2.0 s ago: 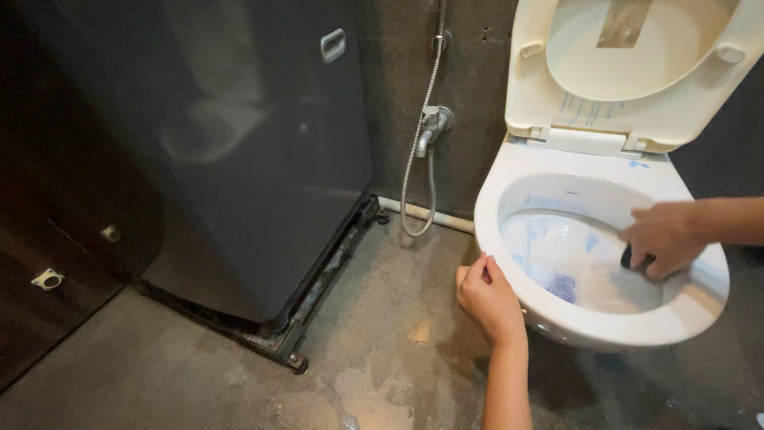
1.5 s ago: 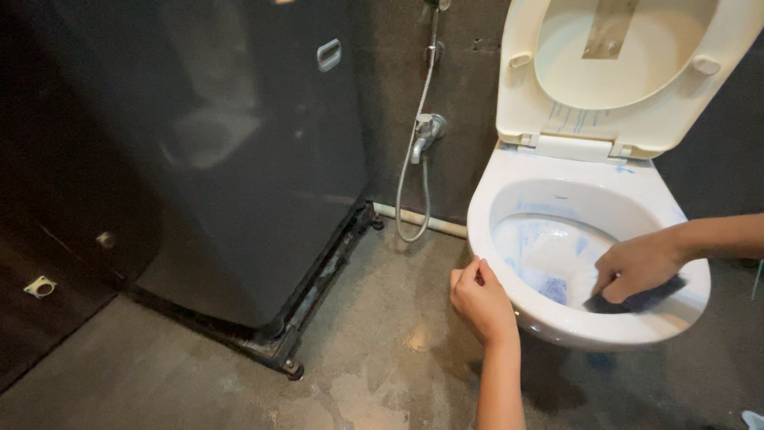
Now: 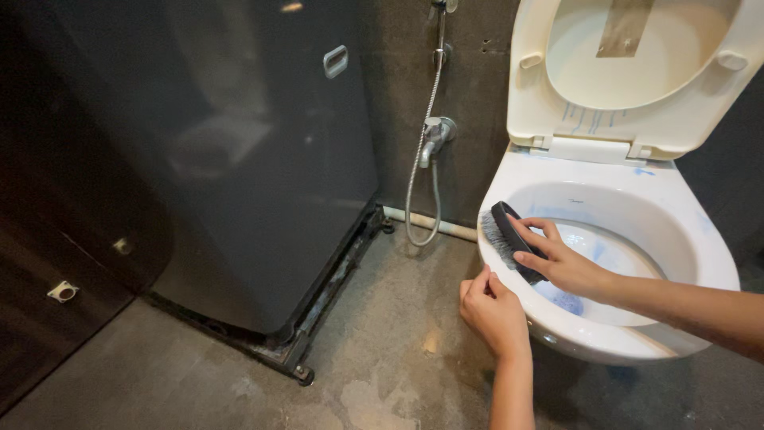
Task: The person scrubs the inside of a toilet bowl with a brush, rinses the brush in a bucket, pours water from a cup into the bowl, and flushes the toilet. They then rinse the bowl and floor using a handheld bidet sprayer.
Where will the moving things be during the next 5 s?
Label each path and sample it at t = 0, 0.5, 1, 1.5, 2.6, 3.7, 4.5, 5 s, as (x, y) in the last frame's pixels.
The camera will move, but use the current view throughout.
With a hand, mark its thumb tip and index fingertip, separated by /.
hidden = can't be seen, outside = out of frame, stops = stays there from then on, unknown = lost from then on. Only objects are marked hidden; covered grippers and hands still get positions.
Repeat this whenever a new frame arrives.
black oval scrub brush: (511, 240) (510, 238) (493, 229) (514, 164) (498, 160) (699, 220) outside (695, 367)
left hand: (493, 277)/(489, 266) (492, 279)/(487, 269) (490, 280)/(486, 267) (490, 278)/(485, 267) (493, 277)/(488, 266) (545, 272)/(540, 259) (763, 416)/(721, 381) (680, 390)/(667, 357)
right hand: (518, 255)/(507, 222) (515, 263)/(500, 226) (509, 260)/(484, 225) (517, 192)/(506, 165) (510, 187)/(490, 165) (712, 224)/(704, 199) outside (686, 372)/(708, 364)

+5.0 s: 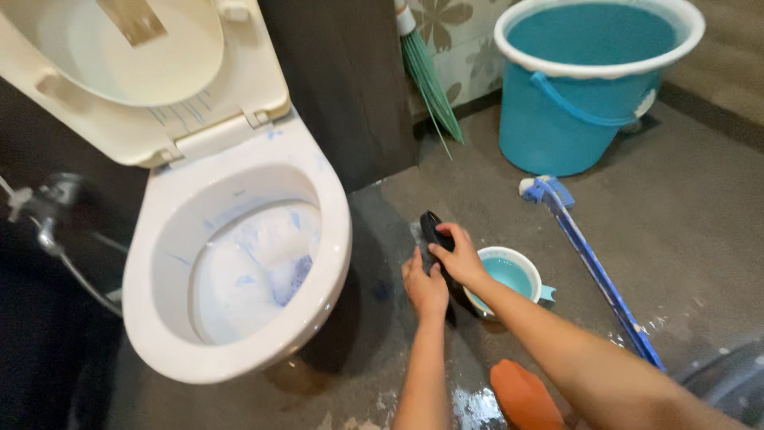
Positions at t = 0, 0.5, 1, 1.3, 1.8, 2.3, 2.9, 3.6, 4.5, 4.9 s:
black oval scrub brush: (433, 239) (423, 241) (422, 242) (426, 245) (447, 244) (456, 234) (461, 221) (526, 203) (536, 204) (536, 211)
teal plastic mug with white rim: (504, 282) (504, 282) (504, 282) (504, 282) (504, 282) (505, 265) (529, 227) (587, 145) (578, 138) (587, 132)
left hand: (437, 264)/(417, 247) (441, 270)/(421, 250) (432, 265)/(429, 256) (437, 264)/(433, 260) (441, 260)/(438, 247) (475, 255)/(443, 239) (481, 232)/(444, 236) (517, 186)/(520, 197) (527, 188)/(540, 198) (517, 194)/(531, 206)
right hand: (432, 247)/(439, 229) (427, 256)/(430, 243) (429, 258)/(433, 249) (424, 260)/(429, 236) (483, 226)/(466, 196) (532, 258)/(540, 257) (564, 238)/(559, 225) (617, 136)/(622, 115) (608, 127)/(613, 109) (611, 119)/(616, 99)

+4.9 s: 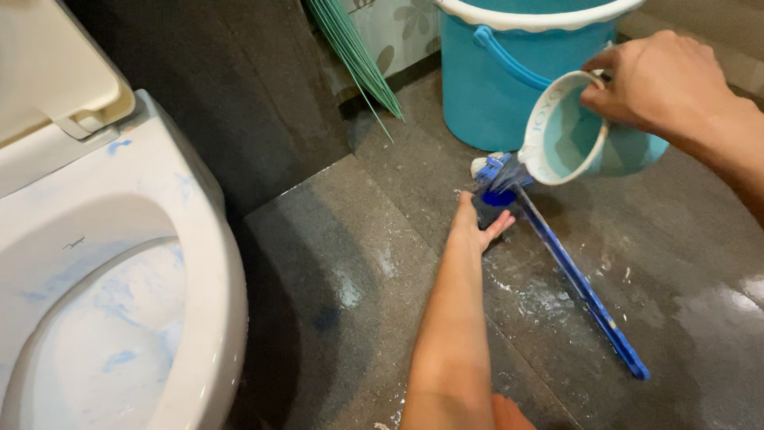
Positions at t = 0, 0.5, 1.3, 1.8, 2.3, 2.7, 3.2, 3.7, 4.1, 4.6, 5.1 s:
black oval scrub brush: (493, 205) (488, 178) (504, 158) (524, 90) (550, 91) (564, 85) (568, 84) (578, 97) (539, 157) (508, 200) (512, 213)
teal plastic mug with white rim: (585, 131) (572, 131) (565, 75) (571, 4) outside outside outside outside (666, 41) (600, 142) (586, 141)
left hand: (471, 188)/(487, 199) (502, 193)/(498, 184) (515, 161)/(470, 126) (536, 101)/(482, 49) (557, 109)/(476, 59) (570, 107)/(482, 49) (571, 107)/(491, 43) (585, 117)/(554, 63) (546, 171)/(523, 161) (505, 178)/(494, 182) (505, 190)/(493, 195)
right hand: (588, 96)/(590, 68) (566, 93)/(556, 65) (589, 20)/outside outside outside (557, 10)/outside outside outside (735, 18)/(720, 1) (640, 116)/(629, 95) (620, 114)/(611, 97)

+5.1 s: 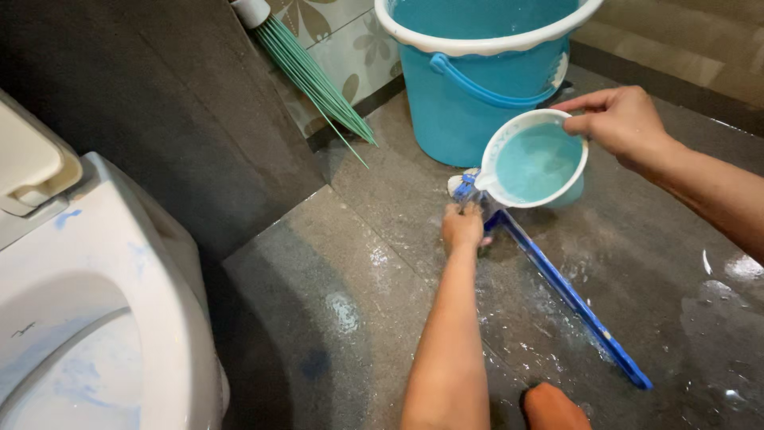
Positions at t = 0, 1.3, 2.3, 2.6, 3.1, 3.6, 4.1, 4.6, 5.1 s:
black oval scrub brush: (485, 227) (468, 231) (459, 245) stops
teal plastic mug with white rim: (536, 162) (533, 166) (553, 155) (567, 157) (581, 165) (530, 168) (513, 178) (468, 185) (329, 183)
long-handled blue toilet brush: (554, 277) (554, 277) (554, 277) (559, 258) (557, 265) (543, 279) hidden hidden hidden
left hand: (477, 205)/(467, 209) (479, 240)/(456, 237) (573, 244)/(544, 219) (594, 255)/(568, 235) (542, 262)/(511, 250) (522, 274)/(512, 263) (456, 188)/(464, 192) (428, 203)/(439, 202) (243, 208)/(289, 215)
right hand: (568, 130)/(560, 114) (571, 133)/(560, 121) (596, 126)/(584, 112) (613, 129)/(601, 117) (628, 140)/(617, 127) (571, 138)/(558, 124) (553, 149)/(539, 135) (503, 144)/(490, 134) (337, 112)/(331, 110)

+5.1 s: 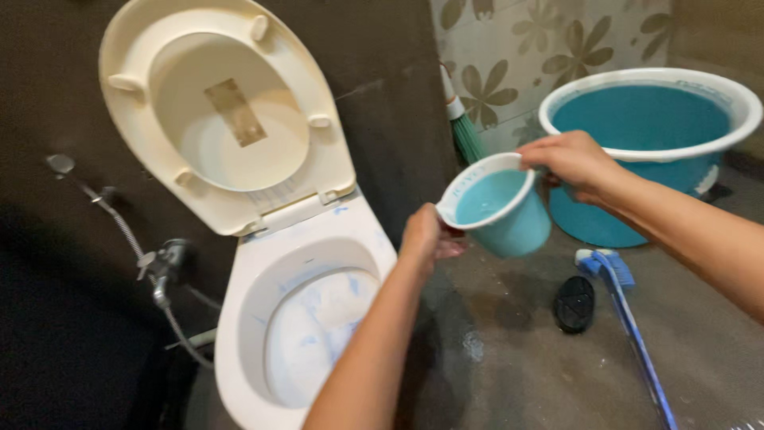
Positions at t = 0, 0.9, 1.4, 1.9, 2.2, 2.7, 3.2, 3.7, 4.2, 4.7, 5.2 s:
teal plastic mug with white rim: (498, 207) (314, 267) (302, 230) (356, 211) (354, 256) (319, 221) (371, 233) (411, 203) (515, 162) (639, 74) (702, 67)
left hand: (433, 209)/(457, 223) (299, 264)/(303, 264) (293, 261)/(300, 256) (322, 245)/(326, 247) (329, 274)/(336, 274) (321, 294)/(326, 292) (313, 256)/(312, 258) (353, 200)/(362, 200) (470, 150)/(473, 150) (614, 85)/(592, 73) (689, 94)/(641, 76)
right hand: (524, 162)/(517, 160) (291, 216)/(299, 212) (282, 202)/(299, 191) (328, 189)/(340, 175) (319, 233)/(328, 220) (296, 245)/(289, 238) (342, 189)/(353, 188) (435, 153)/(439, 153) (546, 120)/(553, 123) (670, 72)/(688, 64) (712, 75)/(746, 76)

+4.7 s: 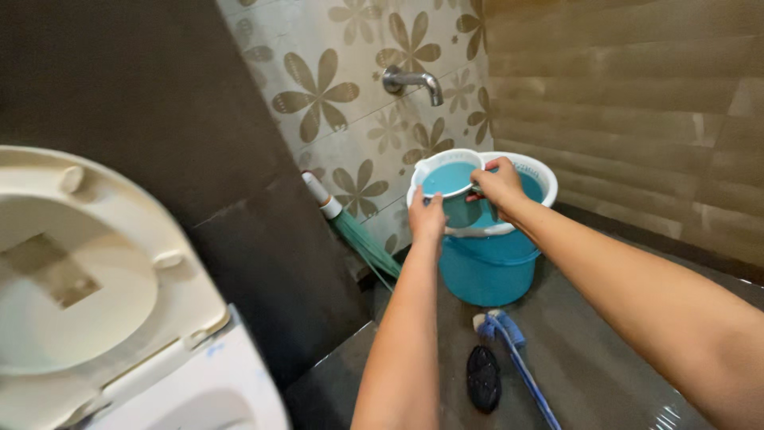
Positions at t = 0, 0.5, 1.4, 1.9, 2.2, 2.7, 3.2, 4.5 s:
teal plastic mug with white rim: (451, 186) (496, 165) (464, 191) (429, 215) (429, 215) (429, 215) hidden hidden
left hand: (439, 195)/(422, 186) (498, 182)/(463, 174) (466, 203)/(442, 200) (367, 231)/(335, 221) (271, 244)/(227, 234) (46, 265)/outside outside outside
right hand: (474, 177)/(483, 168) (507, 167)/(528, 163) (468, 198)/(495, 165) (368, 221)/(381, 177) (272, 228)/(274, 181) (32, 251)/(8, 194) outside outside

